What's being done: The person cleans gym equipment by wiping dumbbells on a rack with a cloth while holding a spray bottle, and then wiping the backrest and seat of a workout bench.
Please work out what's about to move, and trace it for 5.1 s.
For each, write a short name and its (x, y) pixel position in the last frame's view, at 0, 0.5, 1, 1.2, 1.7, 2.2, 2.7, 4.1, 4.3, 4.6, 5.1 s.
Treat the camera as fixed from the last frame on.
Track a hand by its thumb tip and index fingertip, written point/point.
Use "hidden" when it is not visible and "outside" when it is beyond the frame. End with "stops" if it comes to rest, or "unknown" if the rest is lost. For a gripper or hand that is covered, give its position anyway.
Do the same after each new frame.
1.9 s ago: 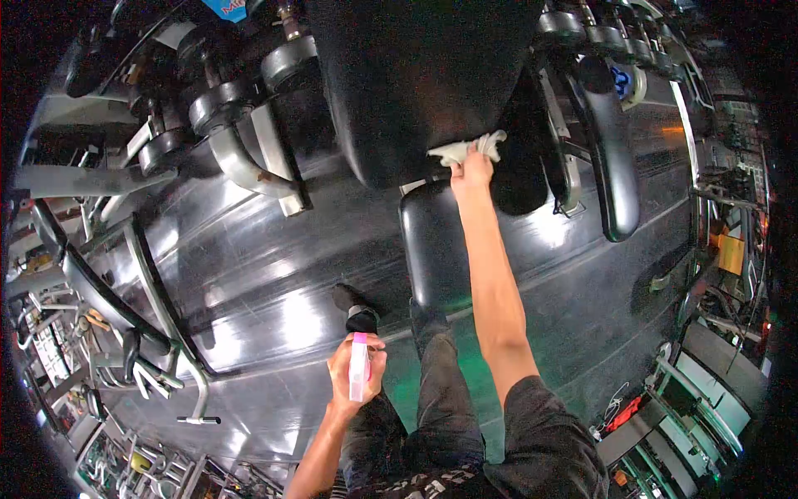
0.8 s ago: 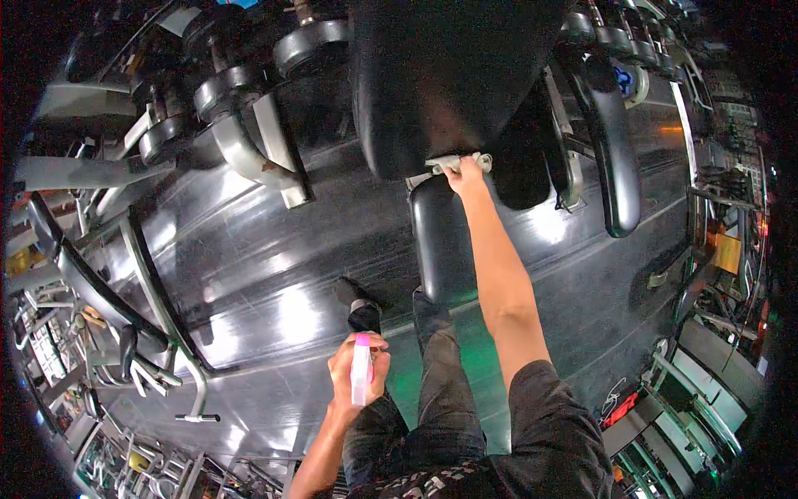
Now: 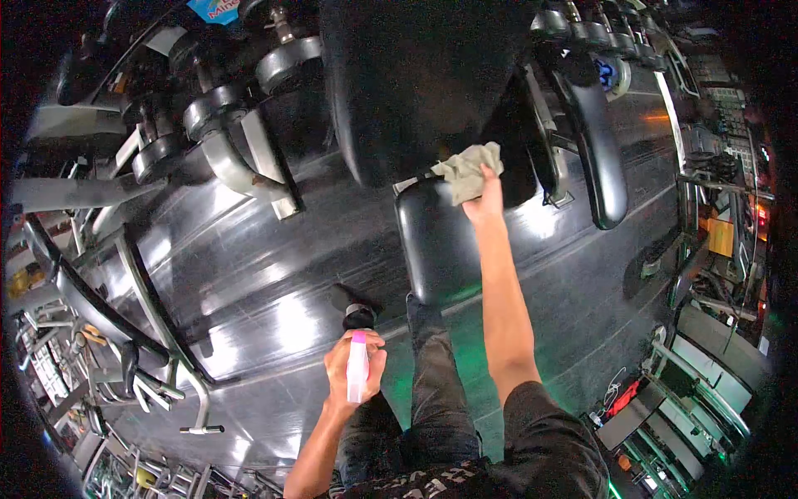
beige cleaning cloth: (469, 171) (416, 161) (414, 192) (391, 177) (395, 207) (362, 172) (442, 136) (570, 427) (584, 407) (589, 393) (571, 433)
pink and white spray bottle: (358, 367) (346, 366) (346, 369) (339, 373) (329, 371) (310, 378) (289, 439) (438, 436) (455, 414) (475, 406) (489, 437)
left hand: (381, 347)/(376, 341) (369, 345)/(364, 339) (370, 349)/(363, 341) (363, 351)/(356, 345) (354, 346)/(345, 338) (331, 355)/(323, 348) (311, 419)/(304, 417) (453, 436)/(441, 423) (477, 405)/(465, 399) (489, 397)/(481, 395) (500, 433)/(492, 430)
right hand: (484, 159)/(476, 151) (427, 148)/(428, 142) (425, 178)/(419, 174) (407, 158)/(396, 154) (409, 191)/(397, 185) (383, 166)/(373, 158) (476, 138)/(448, 111) (597, 426)/(589, 400) (606, 405)/(598, 382) (609, 390)/(600, 370) (594, 429)/(585, 410)

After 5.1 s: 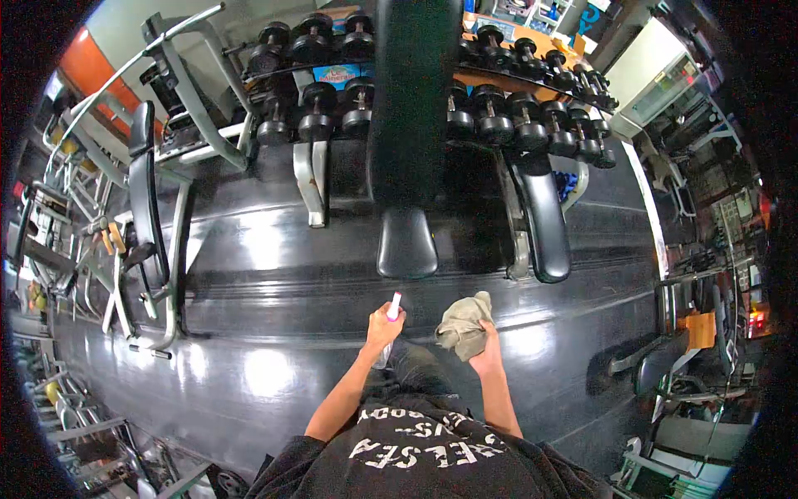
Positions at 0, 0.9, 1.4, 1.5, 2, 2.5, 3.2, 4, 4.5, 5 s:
beige cleaning cloth: (464, 326) (451, 263) (412, 199) (391, 201) (384, 211) (409, 202) (381, 256) (446, 278) (427, 277) (434, 235)
pink and white spray bottle: (393, 313) (407, 280) (396, 245) (387, 257) (371, 253) (373, 260) (355, 264) (357, 263) (369, 253) (378, 245)
left hand: (402, 308)/(397, 308) (419, 273)/(416, 271) (402, 238)/(402, 238) (393, 251)/(393, 250) (380, 247)/(377, 247) (380, 254)/(378, 253) (363, 258)/(362, 258) (365, 258)/(364, 256) (377, 247)/(377, 247) (387, 240)/(386, 240)
right hand: (483, 317)/(475, 304) (460, 254)/(452, 250) (415, 205)/(415, 196) (394, 207)/(390, 200) (394, 212)/(386, 210) (411, 206)/(410, 197) (370, 269)/(371, 270) (451, 278)/(452, 275) (436, 274)/(433, 272) (432, 236)/(439, 228)

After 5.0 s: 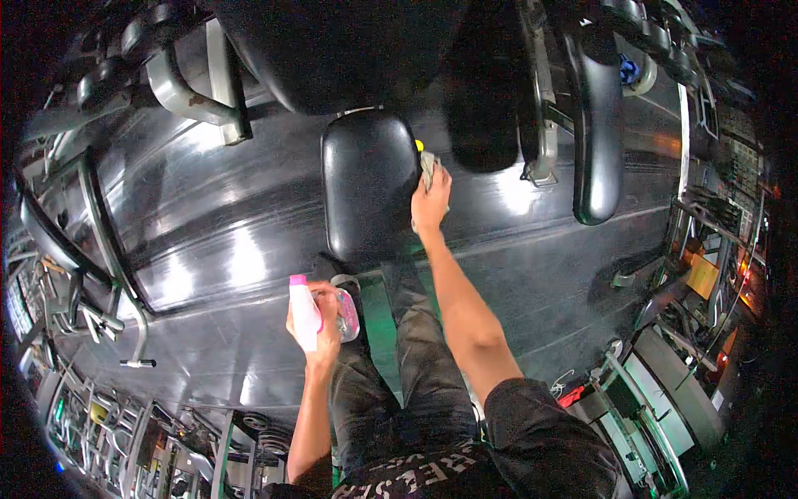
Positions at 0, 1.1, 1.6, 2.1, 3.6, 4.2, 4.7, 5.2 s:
beige cleaning cloth: (428, 172) (388, 125) (336, 150) (407, 130) (331, 186) (339, 187) (359, 250) (352, 128)
pink and white spray bottle: (313, 313) (308, 319) (296, 334) (293, 344) (295, 342) (287, 351) (292, 350) (296, 354)
left hand: (329, 289)/(327, 285) (322, 294)/(322, 290) (311, 313)/(307, 308) (301, 321)/(302, 320) (308, 322)/(304, 317) (298, 329)/(294, 323) (306, 331)/(302, 322) (312, 332)/(309, 328)
right hand: (423, 174)/(437, 157) (402, 146)/(389, 123) (359, 159)/(333, 156) (422, 111)/(418, 102) (337, 193)/(328, 176) (353, 204)/(349, 176) (367, 262)/(356, 243) (362, 139)/(356, 112)

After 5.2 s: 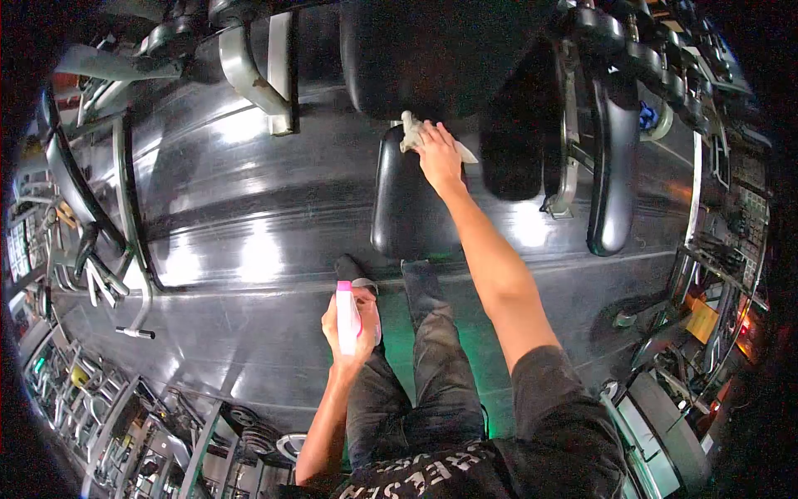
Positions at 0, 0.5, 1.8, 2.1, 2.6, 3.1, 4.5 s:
beige cleaning cloth: (416, 133) (418, 278) (480, 163) (445, 150) (411, 272) (433, 163) (565, 438)
pink and white spray bottle: (349, 317) (343, 314) (380, 314) (389, 323) (362, 340) (331, 350) outside
left hand: (369, 297)/(366, 293) (365, 297)/(364, 291) (401, 294)/(400, 289) (409, 304)/(408, 297) (384, 323)/(382, 316) (350, 336)/(348, 330) outside
right hand: (423, 145)/(422, 121) (435, 286)/(424, 269) (482, 177)/(492, 156) (446, 166)/(454, 148) (418, 286)/(418, 268) (426, 180)/(428, 166) (602, 434)/(595, 419)

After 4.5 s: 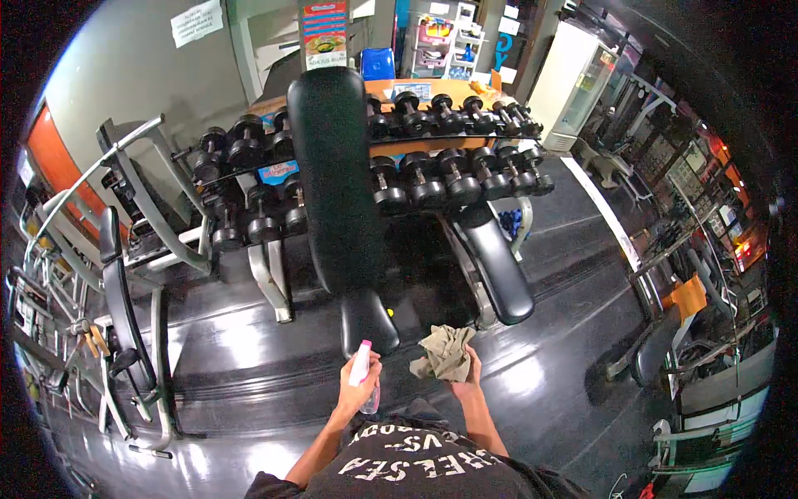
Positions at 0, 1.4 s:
beige cleaning cloth: (443, 353) (515, 242)
pink and white spray bottle: (363, 371) (468, 240)
left hand: (378, 360)/(376, 354) (478, 233)/(473, 229)
right hand: (468, 341)/(450, 333) (527, 231)/(510, 230)

